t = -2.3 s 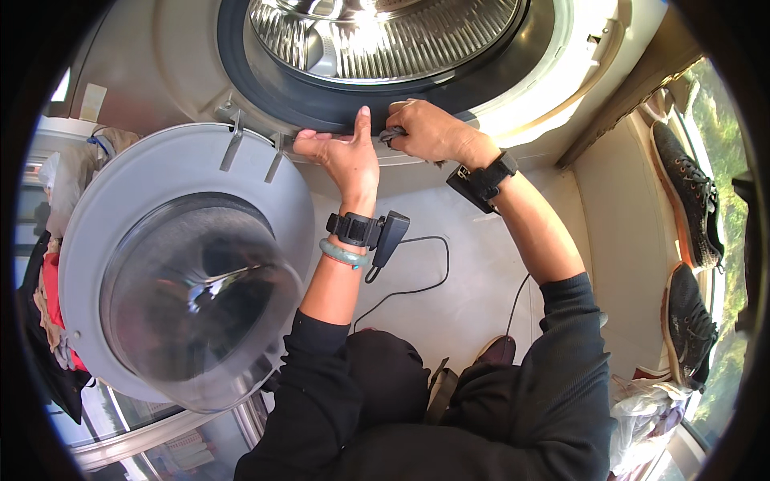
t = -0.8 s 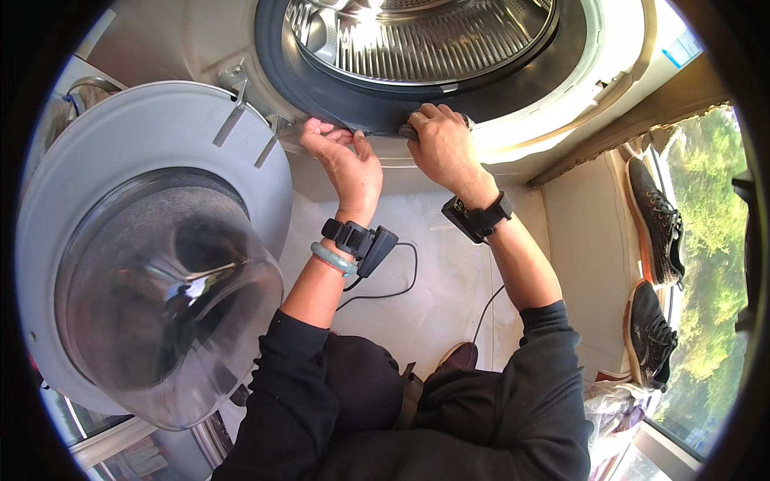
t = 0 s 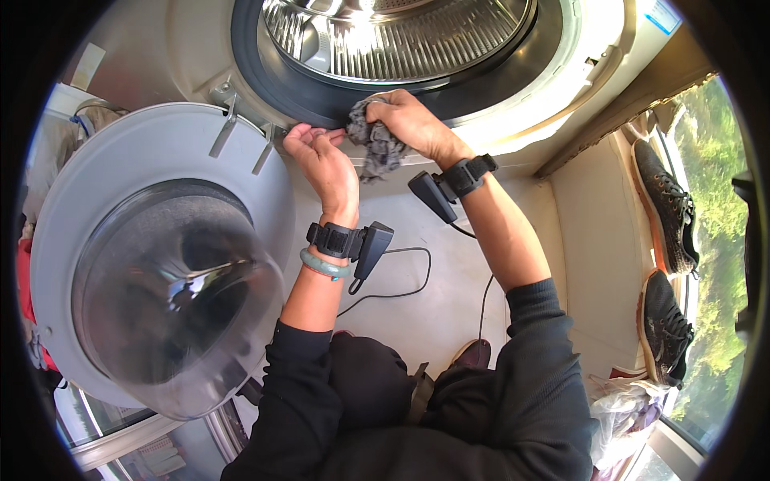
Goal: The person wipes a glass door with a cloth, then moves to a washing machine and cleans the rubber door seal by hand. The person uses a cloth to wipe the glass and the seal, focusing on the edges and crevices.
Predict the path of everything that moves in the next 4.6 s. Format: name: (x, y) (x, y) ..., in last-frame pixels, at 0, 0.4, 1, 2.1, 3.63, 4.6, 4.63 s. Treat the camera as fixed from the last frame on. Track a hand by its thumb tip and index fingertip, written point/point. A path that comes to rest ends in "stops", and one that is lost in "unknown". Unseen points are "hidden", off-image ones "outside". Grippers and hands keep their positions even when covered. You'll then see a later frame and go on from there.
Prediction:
grey cleaning cloth: (377, 141) (401, 128) (298, 94) (307, 95) (310, 110) (318, 120) (319, 124)
left hand: (317, 135)/(312, 122) (330, 112)/(306, 123) (287, 130)/(298, 123) (276, 89)/(245, 84) (262, 110)/(242, 96) (291, 128)/(256, 103) (290, 128)/(256, 102)
right hand: (366, 112)/(363, 120) (391, 102)/(383, 102) (268, 84)/(267, 68) (292, 83)/(290, 67) (313, 117)/(291, 100) (326, 128)/(304, 112) (332, 130)/(307, 116)

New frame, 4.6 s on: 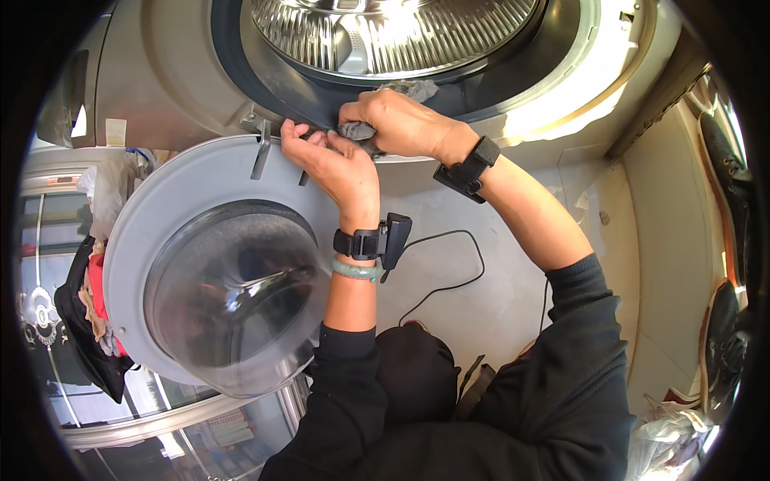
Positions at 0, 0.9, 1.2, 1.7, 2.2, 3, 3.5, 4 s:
grey cleaning cloth: (360, 127) (357, 126) (415, 118) (457, 95) (421, 113) (506, 162) (471, 85) (469, 219)
left hand: (331, 137)/(292, 120) (334, 140)/(293, 119) (332, 135)/(292, 118) (358, 119)/(334, 125) (376, 130)/(358, 129) (385, 128)/(365, 124) stops
right hand: (374, 132)/(347, 122) (365, 130)/(342, 118) (428, 119)/(405, 108) (443, 87)/(438, 60) (422, 133)/(399, 117) (510, 157)/(515, 134) (457, 110)/(450, 98) (456, 196)/(457, 192)

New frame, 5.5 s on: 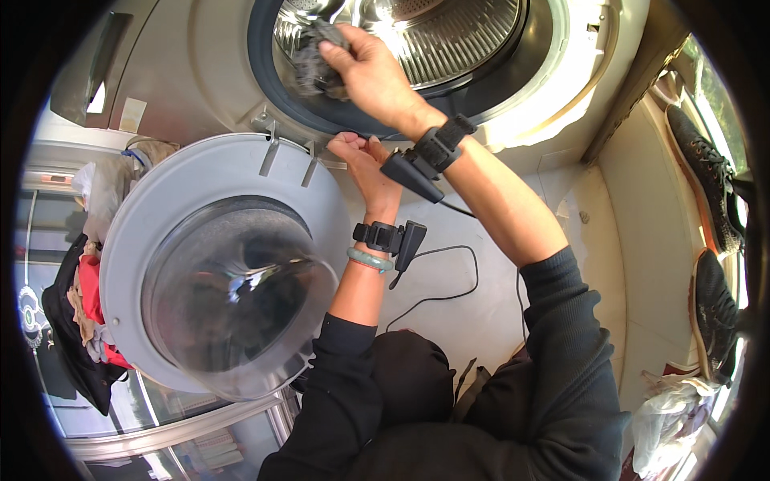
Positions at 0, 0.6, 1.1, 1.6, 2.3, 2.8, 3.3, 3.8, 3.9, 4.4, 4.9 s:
grey cleaning cloth: (318, 60) (313, 111) (379, 126) (431, 127) (350, 134) (287, 25) (341, 118) (356, 134) (341, 113) (388, 132) (508, 97)
left hand: (379, 138)/(361, 136) (379, 141)/(366, 135) (360, 149)/(344, 143) (363, 123)/(341, 136) (357, 143)/(338, 139) (359, 141)/(342, 143) (357, 140)/(336, 137) (358, 143)/(338, 138) (356, 145)/(338, 138) (371, 137)/(344, 132) (479, 79)/(472, 73)
right hand: (318, 52)/(315, 48) (316, 127)/(307, 104) (386, 132)/(382, 120) (423, 104)/(410, 107) (365, 133)/(346, 122) (279, 30)/(277, 7) (352, 110)/(335, 101) (368, 124)/(350, 120) (358, 105)/(333, 95) (400, 136)/(384, 127) (524, 93)/(517, 69)

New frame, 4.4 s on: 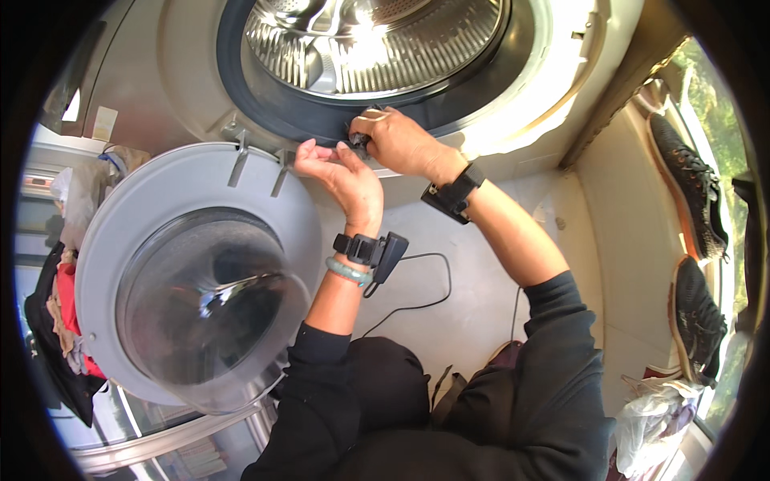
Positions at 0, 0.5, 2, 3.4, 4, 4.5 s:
grey cleaning cloth: (361, 139) (485, 105) (538, 35) (531, 67) (531, 54) (457, 112)
left hand: (343, 145)/(316, 139) (456, 86)/(449, 80) (526, 45)/(534, 30) (514, 70)/(525, 57) (517, 69)/(523, 51) (452, 115)/(465, 102)
right hand: (373, 143)/(357, 135) (502, 101)/(496, 76) (554, 46)/(560, 52) (553, 46)/(563, 52) (552, 46)/(559, 51) (536, 61)/(545, 68)

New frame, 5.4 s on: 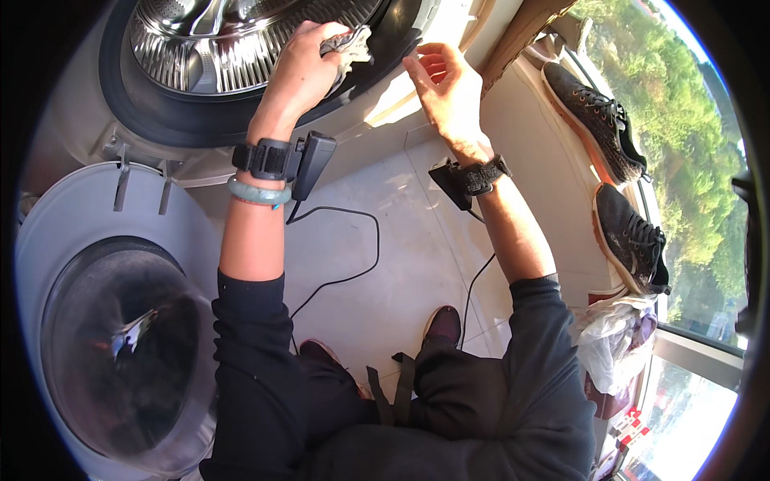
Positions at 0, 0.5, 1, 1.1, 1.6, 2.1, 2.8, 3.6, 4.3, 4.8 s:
grey cleaning cloth: (346, 51) (388, 83) (357, 104) (351, 113) (389, 78) (368, 79) (399, 78) (379, 100) (365, 92) (324, 92)
left hand: (343, 51)/(346, 29) (376, 74)/(388, 63) (354, 100)/(358, 87) (342, 111)/(346, 107) (373, 84)/(387, 71) (376, 100)/(391, 80) (397, 79)/(394, 64) (361, 99)/(398, 65) (357, 96)/(369, 75) (320, 107)/(328, 88)
right hand: (406, 62)/(416, 54) (423, 39)/(433, 44) (381, 64)/(387, 85) (387, 70)/(388, 87) (391, 76)/(383, 84) (398, 54)/(408, 68) (406, 56)/(414, 73) (407, 58)/(409, 72) stops

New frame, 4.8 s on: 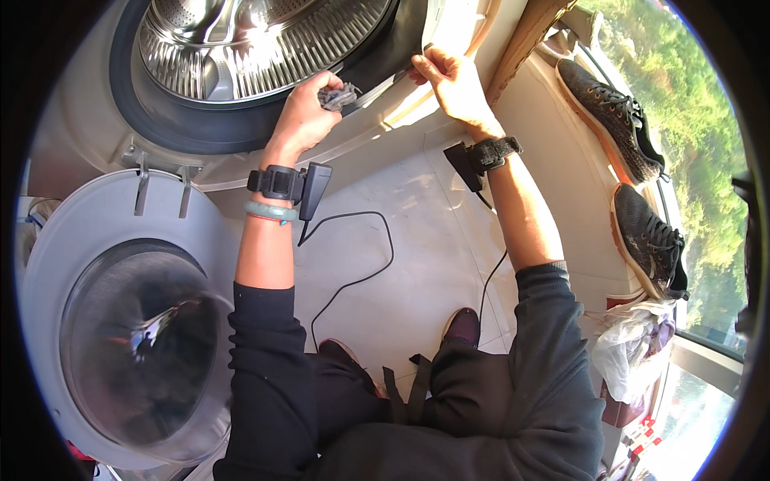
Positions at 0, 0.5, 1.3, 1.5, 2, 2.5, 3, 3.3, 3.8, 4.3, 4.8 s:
grey cleaning cloth: (338, 96) (339, 89) (388, 94) (364, 107) (319, 82) (349, 99) (357, 125) (326, 112) (375, 95) (330, 112) (323, 94)
left hand: (335, 111)/(342, 92) (348, 76)/(345, 64) (379, 97)/(380, 84) (345, 114)/(346, 107) (321, 74)/(329, 56) (350, 108)/(349, 94) (354, 124)/(356, 110) (320, 108)/(322, 87) (369, 104)/(368, 88) (309, 120)/(314, 113) (329, 95)/(315, 67)

